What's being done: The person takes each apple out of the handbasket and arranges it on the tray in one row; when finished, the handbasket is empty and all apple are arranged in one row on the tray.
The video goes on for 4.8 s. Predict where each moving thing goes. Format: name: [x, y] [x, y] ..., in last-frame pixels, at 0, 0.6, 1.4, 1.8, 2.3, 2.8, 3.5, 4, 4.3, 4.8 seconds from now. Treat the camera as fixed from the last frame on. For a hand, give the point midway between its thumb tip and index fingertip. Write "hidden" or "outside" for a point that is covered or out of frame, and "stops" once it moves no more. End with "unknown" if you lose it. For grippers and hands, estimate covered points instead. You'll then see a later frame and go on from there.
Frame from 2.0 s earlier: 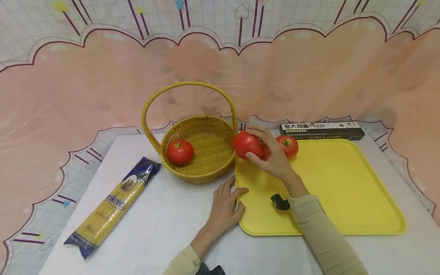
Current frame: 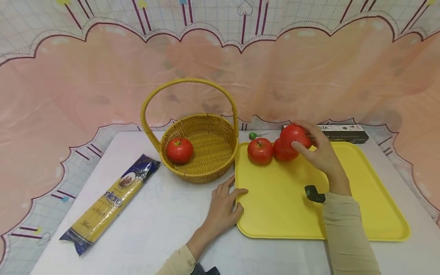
red apple: [294, 139] [304, 141] [311, 144] [314, 145] [313, 147] stops
right hand: [288, 133] [296, 135] [301, 138] [303, 140] [302, 143] stops

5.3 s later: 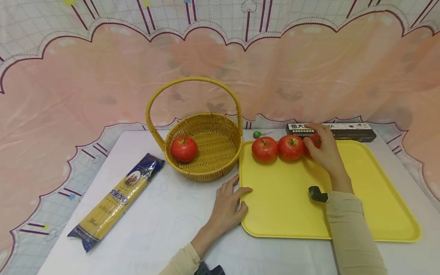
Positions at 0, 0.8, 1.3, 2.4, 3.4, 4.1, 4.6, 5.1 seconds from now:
right hand: [299, 133] [261, 138] [233, 142] [202, 152] [185, 153] [183, 152] [184, 151] [183, 156]

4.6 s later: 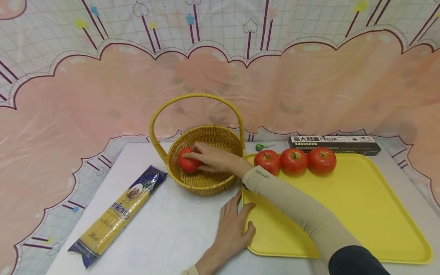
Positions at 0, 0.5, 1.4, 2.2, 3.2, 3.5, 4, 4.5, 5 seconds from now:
red apple: [190, 160] [192, 163] [194, 162] [196, 158] [209, 152] [218, 153] [238, 156] [262, 156] [290, 149]
right hand: [187, 163] [186, 168] [186, 168] [186, 164] [200, 156] [209, 156] [230, 157] [256, 155] [283, 146]

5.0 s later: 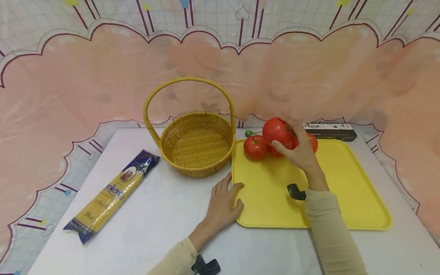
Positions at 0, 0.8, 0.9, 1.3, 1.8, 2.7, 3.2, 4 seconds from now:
red apple: [277, 133] [305, 131] [308, 130] [317, 132] [326, 134] [331, 138] [330, 141] [329, 142]
right hand: [271, 131] [298, 125] [301, 125] [309, 126] [319, 128] [322, 131] [322, 134] [321, 136]

